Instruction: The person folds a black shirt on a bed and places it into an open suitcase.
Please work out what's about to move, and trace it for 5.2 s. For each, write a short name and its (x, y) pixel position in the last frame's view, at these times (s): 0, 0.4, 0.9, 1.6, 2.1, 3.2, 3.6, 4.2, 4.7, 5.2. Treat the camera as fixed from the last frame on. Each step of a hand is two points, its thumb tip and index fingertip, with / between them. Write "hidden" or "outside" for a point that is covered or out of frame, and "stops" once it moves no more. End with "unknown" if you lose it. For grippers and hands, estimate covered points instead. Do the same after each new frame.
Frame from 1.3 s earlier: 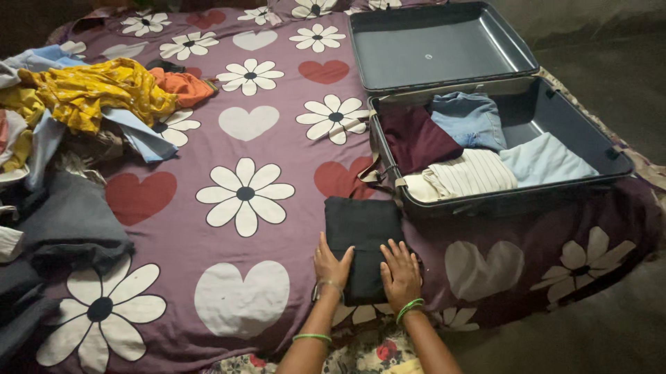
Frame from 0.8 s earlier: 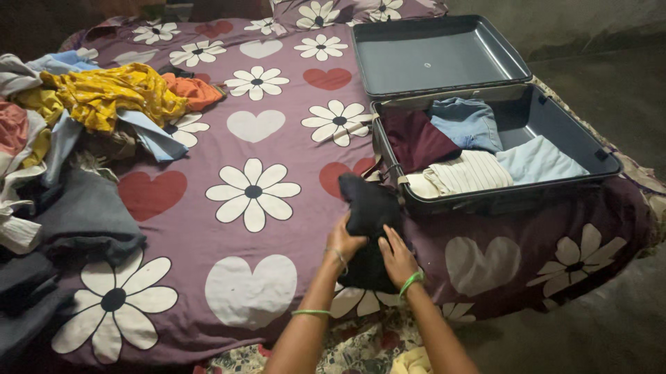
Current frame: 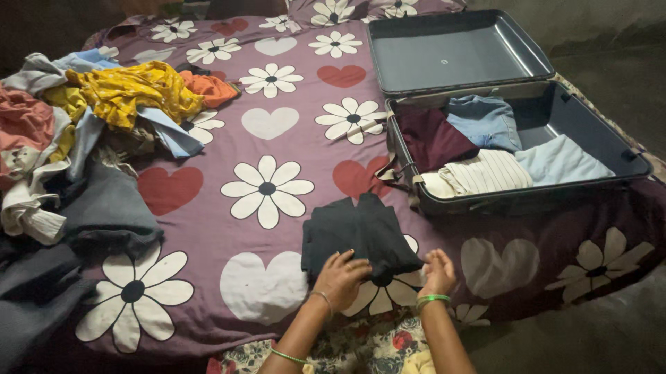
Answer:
left hand: (353, 283)/(368, 270) (355, 236)/(354, 214) (348, 242)/(345, 220) (348, 258)/(338, 235) (346, 258)/(337, 236) (331, 261)/(323, 252) (328, 264)/(321, 256) (330, 260)/(322, 253) (329, 262)/(319, 256) (326, 256)/(317, 245)
right hand: (435, 255)/(438, 249) (360, 227)/(359, 208) (356, 234)/(355, 213) (383, 253)/(391, 229) (382, 254)/(389, 231) (394, 255)/(398, 251) (393, 256)/(397, 249) (393, 258)/(398, 250) (395, 257)/(398, 251) (389, 246)/(392, 236)

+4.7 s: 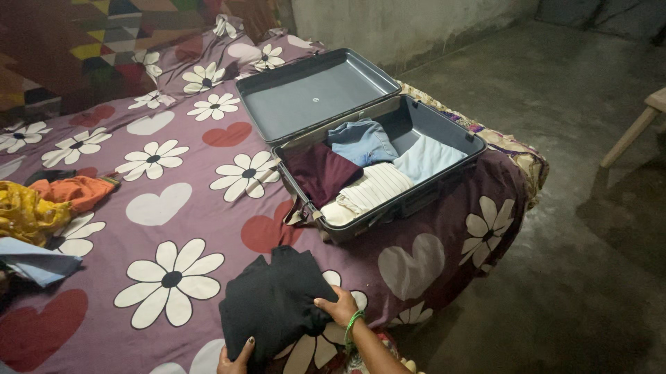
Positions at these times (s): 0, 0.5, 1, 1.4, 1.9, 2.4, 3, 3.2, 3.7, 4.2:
black shirt: (276, 301) (267, 299) (256, 269) (287, 219) (350, 177) (387, 158) (405, 116) (404, 127) (401, 131) (398, 132)
left hand: (252, 334)/(241, 331) (248, 329)/(236, 319) (229, 301)/(216, 293) (261, 248)/(246, 233) (322, 197)/(313, 183) (362, 172)/(352, 162) (383, 135)/(367, 112) (387, 143)/(374, 114) (393, 159)/(392, 140) (390, 164)/(388, 150)
right hand: (316, 302)/(320, 293) (305, 295)/(307, 282) (294, 259)/(295, 242) (326, 217)/(324, 202) (381, 180)/(380, 165) (413, 159)/(414, 150) (426, 126)/(441, 114) (422, 144)/(437, 132) (401, 160)/(398, 141) (402, 167)/(396, 152)

